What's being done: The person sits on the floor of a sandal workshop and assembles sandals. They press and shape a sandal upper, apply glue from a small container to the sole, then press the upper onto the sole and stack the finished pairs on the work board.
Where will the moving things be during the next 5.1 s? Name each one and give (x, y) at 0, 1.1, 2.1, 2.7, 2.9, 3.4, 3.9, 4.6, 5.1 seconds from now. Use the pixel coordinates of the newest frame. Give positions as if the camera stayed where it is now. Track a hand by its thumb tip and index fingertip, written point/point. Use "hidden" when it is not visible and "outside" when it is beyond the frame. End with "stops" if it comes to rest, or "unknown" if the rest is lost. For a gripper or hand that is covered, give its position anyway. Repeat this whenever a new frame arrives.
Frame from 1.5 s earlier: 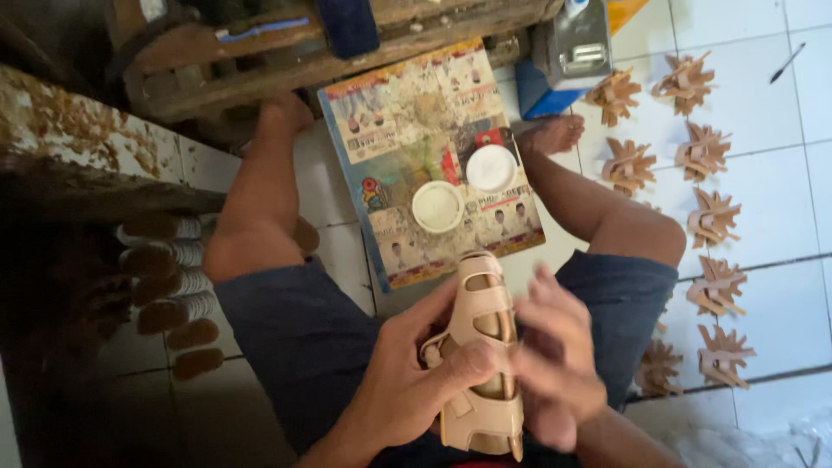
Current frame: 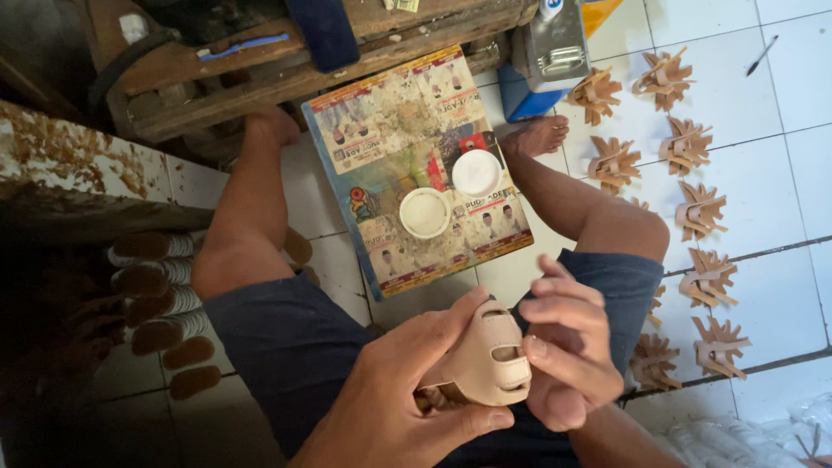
tan strapped sandal on a last: (478, 358) (494, 296) (396, 282) (419, 255) (416, 230) (386, 220) (342, 191) outside outside
left hand: (506, 424)/(477, 292) (482, 295)/(489, 209) (326, 236)/(385, 219) (396, 208)/(414, 241) (359, 194)/(399, 211) (310, 191)/(359, 166) (150, 278)/(185, 225) outside (23, 448)/outside
right hand: (593, 429)/(528, 344) (639, 367)/(545, 274) (500, 234)/(458, 236) (435, 290)/(444, 215) (432, 383)/(415, 260) (404, 335)/(391, 262) (344, 160)/(356, 58) outside outside

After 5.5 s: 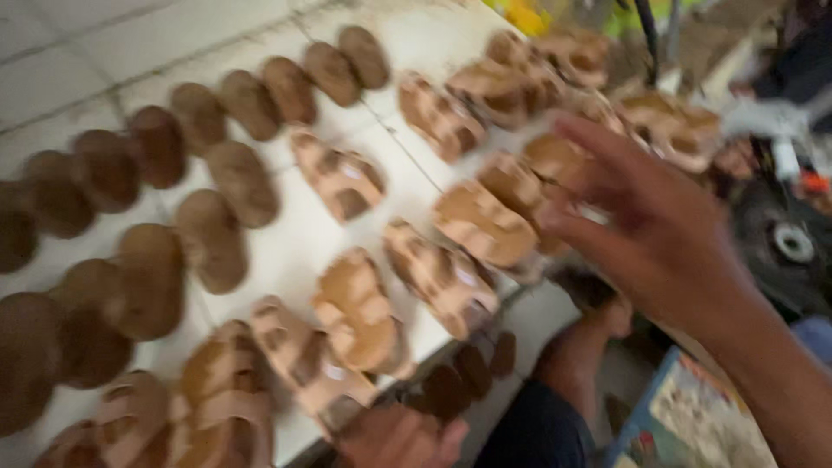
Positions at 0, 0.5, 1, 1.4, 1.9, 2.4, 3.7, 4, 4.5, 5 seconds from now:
tan strapped sandal on a last: hidden hidden hidden (472, 335) (639, 433) outside outside outside outside outside
left hand: (462, 408)/(422, 426) (628, 341)/(617, 339) (646, 340)/(646, 332) (647, 344)/(649, 334) (722, 360)/(712, 341) (748, 433)/(739, 414) outside outside outside outside
right hand: (557, 226)/(565, 125) outside outside outside outside outside outside outside outside outside

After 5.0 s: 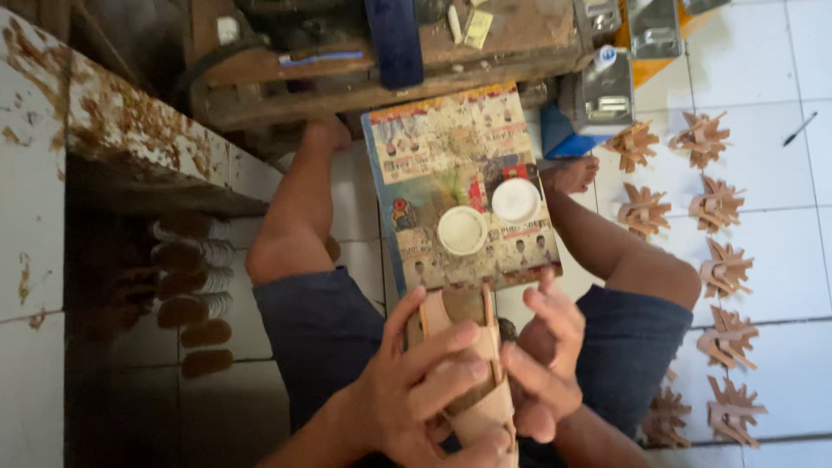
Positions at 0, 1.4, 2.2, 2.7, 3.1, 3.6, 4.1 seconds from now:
tan strapped sandal on a last: (468, 377) (468, 372) (479, 367) (472, 335) (437, 309) (408, 303) (461, 313)
left hand: (497, 433)/(505, 451) (487, 412)/(489, 429) (494, 400)/(496, 407) (486, 353)/(493, 357) (447, 321)/(445, 307) (424, 332)/(397, 296) (466, 323)/(463, 294)
right hand: (559, 442)/(504, 351) outside/(511, 377) (567, 444)/(491, 364) (543, 389)/(497, 327) (471, 285)/(470, 258) (479, 269)/(487, 265) (507, 347)/(488, 310)

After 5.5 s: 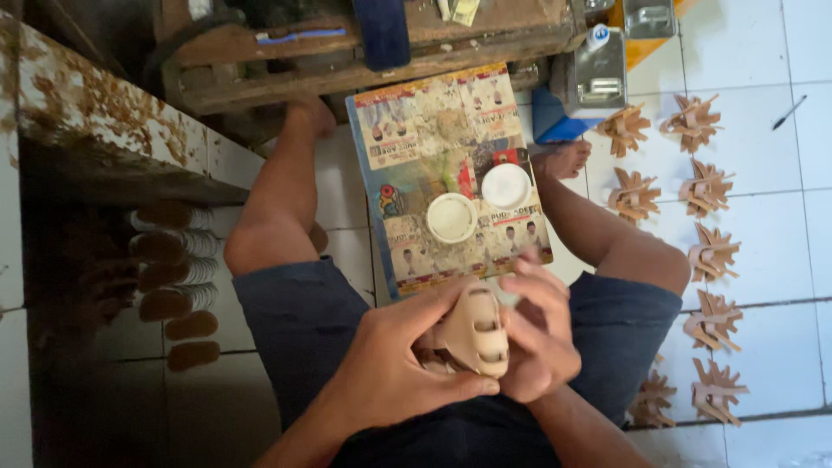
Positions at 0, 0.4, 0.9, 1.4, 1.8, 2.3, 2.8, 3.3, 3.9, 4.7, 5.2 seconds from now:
tan strapped sandal on a last: (471, 333) (468, 353) (409, 309) (422, 322) (461, 340) (473, 353) (476, 342) (470, 326) (463, 322) (469, 340) (478, 343)
left hand: (487, 386)/(473, 285) (488, 390)/(496, 318) (409, 303)/(413, 262) (433, 335)/(422, 262) (481, 362)/(466, 268) (493, 359)/(492, 285) (488, 328)/(490, 278) (476, 301)/(483, 270) (458, 286)/(478, 280) (464, 291)/(494, 314) (464, 302)/(497, 302)
right hand: (543, 370)/(498, 304) (534, 373)/(498, 311) (452, 261)/(454, 241) (497, 279)/(467, 260) (500, 315)/(491, 270) (559, 352)/(511, 289) (507, 340)/(517, 310) (530, 372)/(498, 321) (523, 418)/(483, 332) (536, 447)/(487, 359) outside/(505, 393)

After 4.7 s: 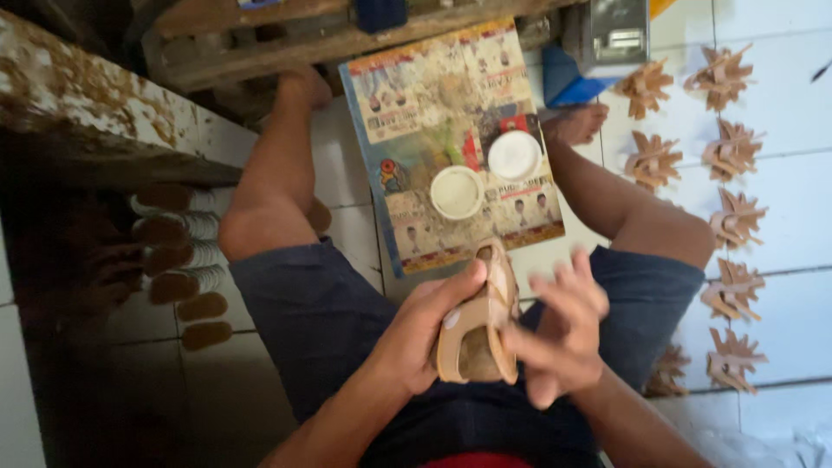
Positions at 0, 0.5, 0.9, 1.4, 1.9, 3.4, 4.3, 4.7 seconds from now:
tan strapped sandal on a last: (478, 319) (488, 323) (481, 324) (489, 338) (503, 362) (529, 358) (517, 353) (391, 290)
left hand: (473, 267)/(505, 290) (472, 281)/(509, 279) (495, 321)/(474, 246) (505, 337)/(487, 255) (529, 384)/(507, 271) (527, 412)/(528, 301) (522, 369)/(533, 369) (362, 284)/(400, 242)
right hand: (552, 429)/(498, 339) outside/(518, 375) (592, 466)/(525, 356) outside/(528, 365) (565, 364)/(530, 311) (620, 416)/(564, 335) (626, 415)/(555, 350) (474, 249)/(466, 224)

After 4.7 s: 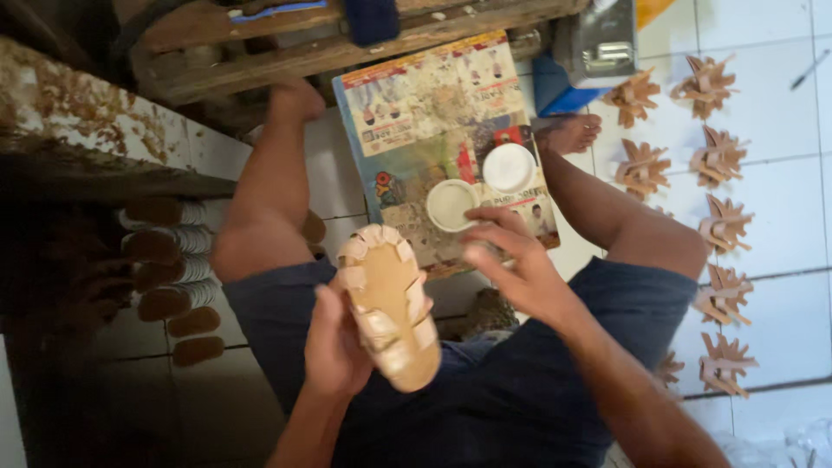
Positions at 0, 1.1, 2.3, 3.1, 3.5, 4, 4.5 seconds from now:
tan strapped sandal on a last: (389, 307) (453, 320) (263, 287) outside outside outside hidden
left hand: (359, 302)/(397, 257) (436, 283)/(461, 300) (113, 390)/(155, 282) (15, 438)/(50, 462) (23, 449)/outside (123, 410)/(132, 422) (217, 234)/(200, 232)
right hand: (472, 261)/(463, 236) (482, 449)/(468, 333) (320, 347)/(346, 206) outside outside outside (402, 166)/(397, 118)

